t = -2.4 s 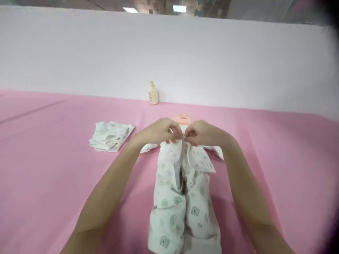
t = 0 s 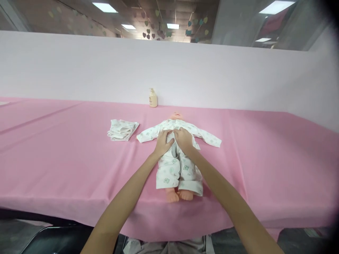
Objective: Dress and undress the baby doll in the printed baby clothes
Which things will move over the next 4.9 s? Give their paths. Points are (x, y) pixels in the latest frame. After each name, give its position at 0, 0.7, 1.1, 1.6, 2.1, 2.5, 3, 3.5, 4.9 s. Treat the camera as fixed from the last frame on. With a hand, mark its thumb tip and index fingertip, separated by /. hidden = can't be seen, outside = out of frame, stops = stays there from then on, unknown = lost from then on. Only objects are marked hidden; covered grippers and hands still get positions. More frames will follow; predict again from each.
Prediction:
left hand: (173, 139)/(173, 132) (171, 145)/(173, 145) (172, 146)/(172, 148) (172, 147)/(173, 144) (173, 147)/(174, 148) (173, 143)/(179, 138) (173, 144)/(177, 142) (170, 146)/(174, 145) (180, 123)/(181, 124)
right hand: (175, 132)/(173, 134) (179, 142)/(177, 143) (176, 145)/(177, 146) (180, 148)/(176, 147) (178, 149)/(177, 150) (176, 152)/(175, 153) (177, 149)/(175, 149) (175, 115)/(178, 113) (184, 123)/(180, 122)

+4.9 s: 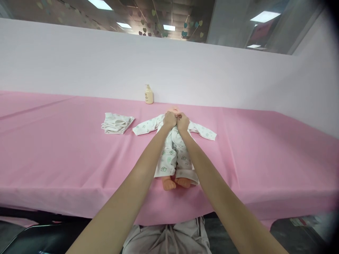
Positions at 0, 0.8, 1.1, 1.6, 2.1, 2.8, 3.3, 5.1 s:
left hand: (175, 116)/(177, 117) (171, 115)/(174, 113) (171, 117)/(172, 119) (170, 121)/(172, 121) (172, 121)/(174, 123) (170, 131)/(171, 130) (169, 130)/(171, 131) (149, 122)/(147, 115)
right hand: (179, 117)/(176, 115) (178, 118)/(175, 112) (176, 122)/(173, 121) (175, 123)/(173, 123) (176, 122)/(176, 121) (173, 132)/(172, 131) (173, 131)/(171, 132) unknown

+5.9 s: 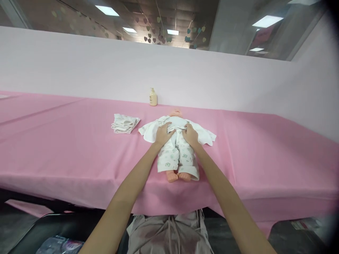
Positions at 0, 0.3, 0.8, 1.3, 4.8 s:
printed baby pants: (177, 152) (178, 160) (178, 159) (180, 161) outside
left hand: (174, 131)/(172, 124) (172, 147)/(167, 143) (173, 162)/(166, 147) (174, 167)/(171, 165) (148, 242)/(134, 244)
right hand: (185, 130)/(184, 127) (190, 146)/(191, 147) (183, 159)/(191, 147) (190, 161)/(190, 163) outside

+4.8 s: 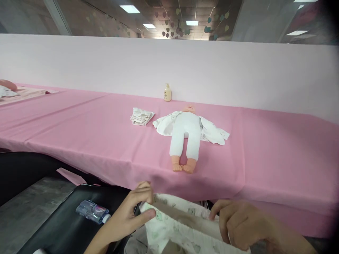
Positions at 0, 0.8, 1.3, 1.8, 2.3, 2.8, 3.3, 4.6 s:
printed baby pants: (185, 229) (186, 212) (180, 193) (180, 192) (180, 195) (176, 196) (171, 193) (203, 203)
left hand: (156, 210)/(145, 211) (146, 193)/(143, 195) (148, 164)/(144, 164) (153, 168)/(153, 160) (156, 171)/(147, 174) (153, 171)/(140, 168) (137, 169)/(123, 167) (188, 231)/(194, 211)
right hand: outside (221, 190)/(234, 197) (206, 151)/(208, 158) (211, 160)/(201, 164) (211, 164)/(211, 167) (197, 167)/(205, 175) (207, 164)/(216, 168) (206, 178)/(203, 168)

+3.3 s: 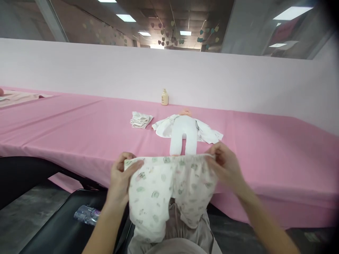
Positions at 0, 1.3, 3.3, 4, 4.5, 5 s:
printed baby pants: (172, 190) (202, 197) (133, 138) stops
left hand: (144, 165)/(131, 164) (191, 218)/(195, 201) (174, 119)/(172, 115) (165, 128)/(161, 123) (163, 128)/(162, 125) (161, 128)/(159, 125)
right hand: (205, 158)/(212, 161) (204, 166)/(202, 159) (176, 123)/(173, 122) (173, 126)/(173, 123) (169, 124)/(167, 120) (175, 121)/(172, 117)

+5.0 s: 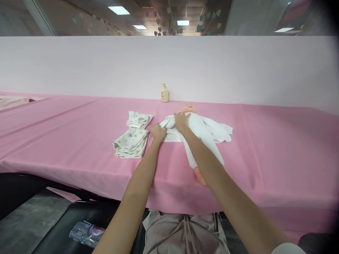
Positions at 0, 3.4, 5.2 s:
baby doll: (198, 131) (186, 118) (177, 114)
printed baby shirt: (199, 127) (223, 132) (218, 144)
left hand: (163, 128)/(160, 125) (180, 122)/(176, 112) (168, 124)/(167, 120)
right hand: (178, 119)/(175, 114) (204, 125)/(200, 128) (222, 159)/(220, 163)

